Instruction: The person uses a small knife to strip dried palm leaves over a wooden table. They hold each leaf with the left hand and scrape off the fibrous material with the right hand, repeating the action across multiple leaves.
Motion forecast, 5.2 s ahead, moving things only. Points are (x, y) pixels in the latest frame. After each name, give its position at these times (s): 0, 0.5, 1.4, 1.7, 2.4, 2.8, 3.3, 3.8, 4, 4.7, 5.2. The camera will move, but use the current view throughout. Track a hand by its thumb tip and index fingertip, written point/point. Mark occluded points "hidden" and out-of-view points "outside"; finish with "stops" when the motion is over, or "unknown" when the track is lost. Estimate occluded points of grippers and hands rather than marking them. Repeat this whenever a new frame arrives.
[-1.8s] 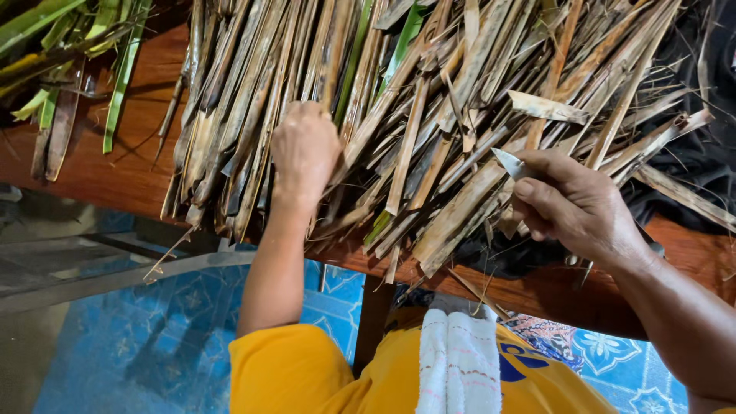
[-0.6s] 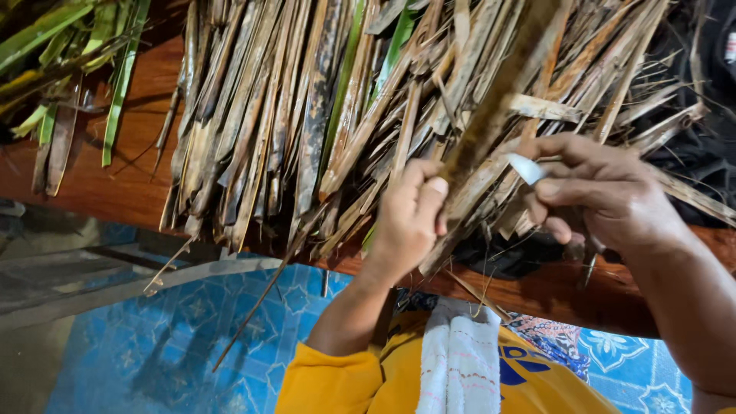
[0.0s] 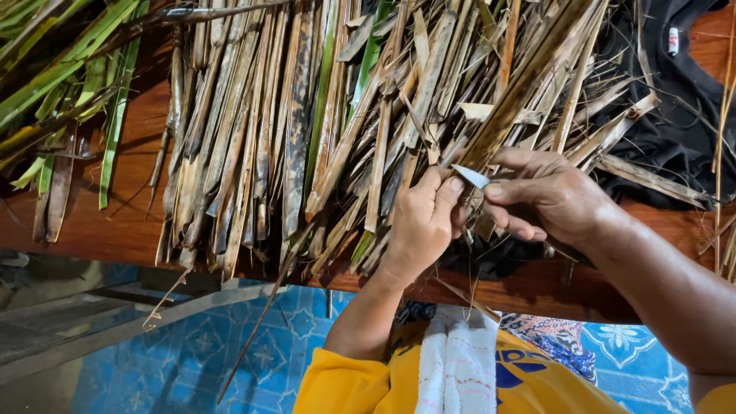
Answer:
small knife: (488, 187) (496, 221) (598, 190) (559, 206) (466, 192) (542, 206) (600, 186) (649, 169) (617, 176) (555, 190) (505, 203)
dried palm leaf: (512, 106) (522, 106) (540, 135) (494, 137) (491, 118) (487, 135) (409, 124) (345, 114) (402, 116) (393, 110) (459, 158)
left hand: (453, 181)/(463, 187) (438, 214)/(436, 233) (443, 233)/(454, 251) (373, 235)/(385, 218) (425, 196)/(421, 173) (413, 213)/(420, 200) (265, 224)/(264, 215) (308, 152)/(301, 121) (391, 151)/(378, 120) (363, 154)/(361, 154) (414, 190)/(416, 183)
right hand: (489, 194)/(492, 194) (495, 222)/(462, 205) (569, 102)/(573, 70) (537, 124)/(539, 93) (460, 195)/(457, 163) (518, 140)/(521, 117) unknown

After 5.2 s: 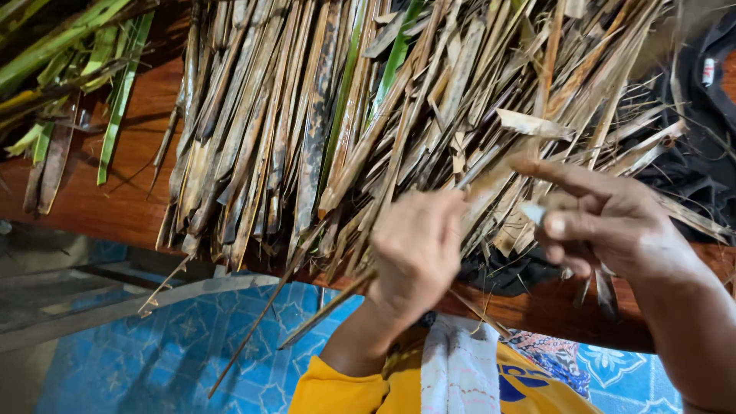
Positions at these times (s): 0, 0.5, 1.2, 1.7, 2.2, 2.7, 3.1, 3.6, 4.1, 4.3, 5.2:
small knife: (545, 223) (621, 198) (682, 202) (511, 225) (502, 214) (526, 243) (504, 221) (499, 220) (573, 154) (512, 229) (533, 254)
dried palm leaf: (506, 173) (549, 181) (567, 158) (538, 142) (547, 134) (537, 159) (549, 156) (548, 155) (544, 158) (530, 146) (479, 141)
left hand: (454, 202)/(455, 194) (468, 237)/(454, 214) (440, 221)/(432, 215) (472, 219)/(483, 212) (478, 210)/(477, 201) (476, 223)/(484, 234) (477, 219)/(482, 231) (477, 216)/(477, 205) (484, 224)/(491, 224) (474, 218)/(486, 234) (458, 214)/(454, 227)
right hand: (551, 220)/(519, 163) (615, 156)/(592, 144) (728, 105)/(711, 91) (519, 226)/(483, 202) (507, 220)/(480, 194) (515, 236)/(481, 207) (511, 228)/(476, 201) (504, 222)/(475, 195) (566, 169)/(546, 139) (514, 226)/(476, 195) (507, 223)/(474, 186)

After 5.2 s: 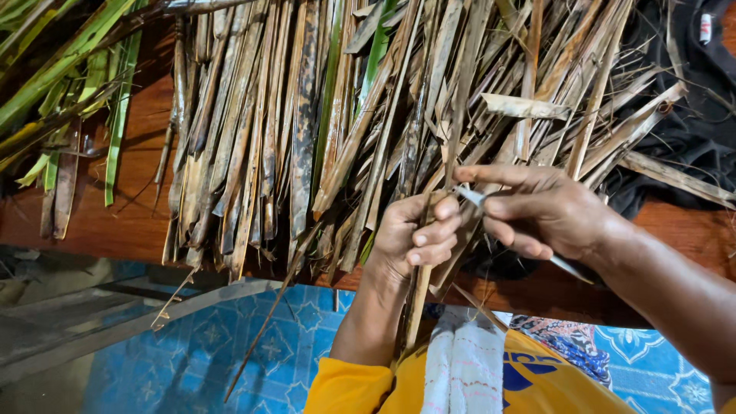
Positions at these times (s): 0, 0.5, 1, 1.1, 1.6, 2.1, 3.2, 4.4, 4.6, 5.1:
small knife: (523, 236) (520, 239) (538, 234) (554, 225) (515, 229) (540, 222) (545, 245) (557, 247) (513, 264) (571, 223)
dried palm leaf: (458, 127) (466, 129) (481, 133) (494, 127) (473, 129) (493, 138) (471, 160) (478, 159) (452, 173) (504, 163)
left hand: (444, 203)/(440, 217) (450, 195)/(448, 222) (464, 196)/(459, 221) (469, 197)/(462, 225) (449, 191)/(466, 212) (460, 202)/(471, 212) (442, 213)/(448, 215) (438, 227)/(441, 249) (432, 232)/(433, 249) (445, 236)/(464, 242)
right hand: (494, 207)/(458, 172) (487, 213)/(457, 188) (498, 184)/(475, 172) (521, 161)/(499, 142) (486, 204)/(460, 180) (503, 175)/(480, 167) (486, 187)/(463, 177) (498, 187)/(469, 170) (466, 233)/(432, 220) (534, 154)/(520, 135)

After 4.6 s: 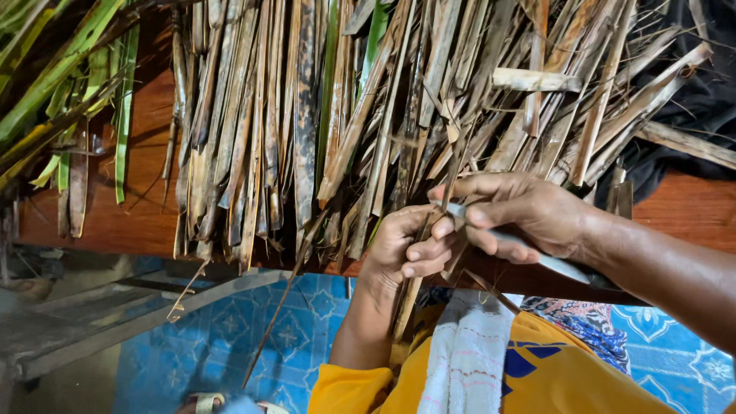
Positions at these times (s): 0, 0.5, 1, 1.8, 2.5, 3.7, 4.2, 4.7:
small knife: (523, 247) (585, 202) (544, 225) (525, 236) (567, 185) (515, 246) (558, 227) (597, 172)
dried palm leaf: (458, 155) (513, 142) (497, 129) (484, 137) (485, 138) (476, 152) (473, 173) (492, 146)
left hand: (439, 217)/(440, 234) (452, 220)/(472, 226) (435, 210)/(438, 197) (432, 202)/(445, 200) (433, 214)/(448, 222) (427, 220)/(442, 224) (421, 218)/(433, 217) (422, 219)/(433, 216)
right hand: (474, 216)/(438, 205) (544, 131)/(529, 111) (495, 175)/(475, 174) (479, 194)/(448, 164) (526, 141)/(504, 108) (471, 215)/(444, 200) (498, 163)/(468, 135) (559, 95)/(524, 83)

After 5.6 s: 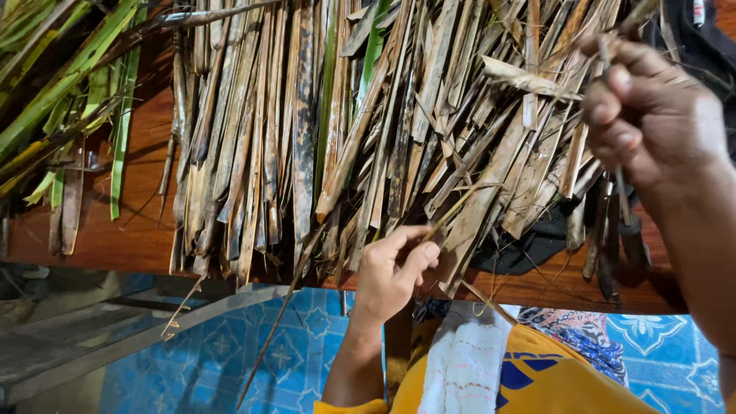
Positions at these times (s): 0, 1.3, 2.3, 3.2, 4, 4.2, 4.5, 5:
small knife: (618, 173) (579, 193) (627, 176) (552, 235) (513, 255) (559, 203) (529, 255) (566, 214)
dried palm leaf: (506, 161) (490, 144) (501, 147) (457, 157) (473, 156) (475, 158) (479, 162) (477, 165)
left hand: (430, 244)/(433, 230) (447, 231)/(433, 208) (436, 244)/(450, 247) (423, 237)/(435, 243) (419, 242)/(414, 226) (427, 246)/(413, 230) (423, 234)/(420, 225) (406, 246)/(412, 247)
right hand: (601, 84)/(581, 52) (551, 117)/(534, 91) (593, 102)/(581, 98) (499, 186)/(478, 186) (458, 216)/(431, 207) (515, 137)/(487, 132) (473, 209)/(445, 189) (523, 140)/(509, 158)

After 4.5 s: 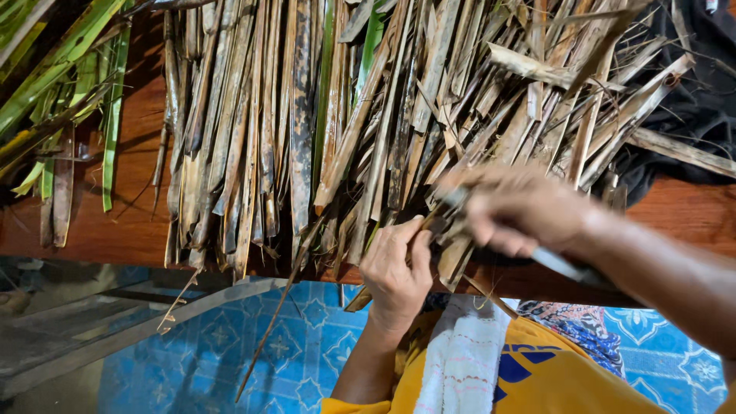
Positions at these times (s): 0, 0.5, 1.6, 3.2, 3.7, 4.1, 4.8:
small knife: (534, 251) (572, 209) (526, 249) hidden (684, 213) (489, 192) (559, 170)
dried palm leaf: (483, 155) (480, 158) (456, 171) (159, 134) (466, 155) (487, 152) (490, 153)
left hand: (425, 230)/(422, 219) (407, 241)/(413, 242) (429, 235)/(440, 232) (242, 244)/(239, 233) (424, 213)/(430, 207) (456, 203)/(458, 204) (450, 217)/(461, 220)
right hand: (476, 203)/(448, 183) (529, 132)/(514, 151) (474, 207)/(451, 195) unknown

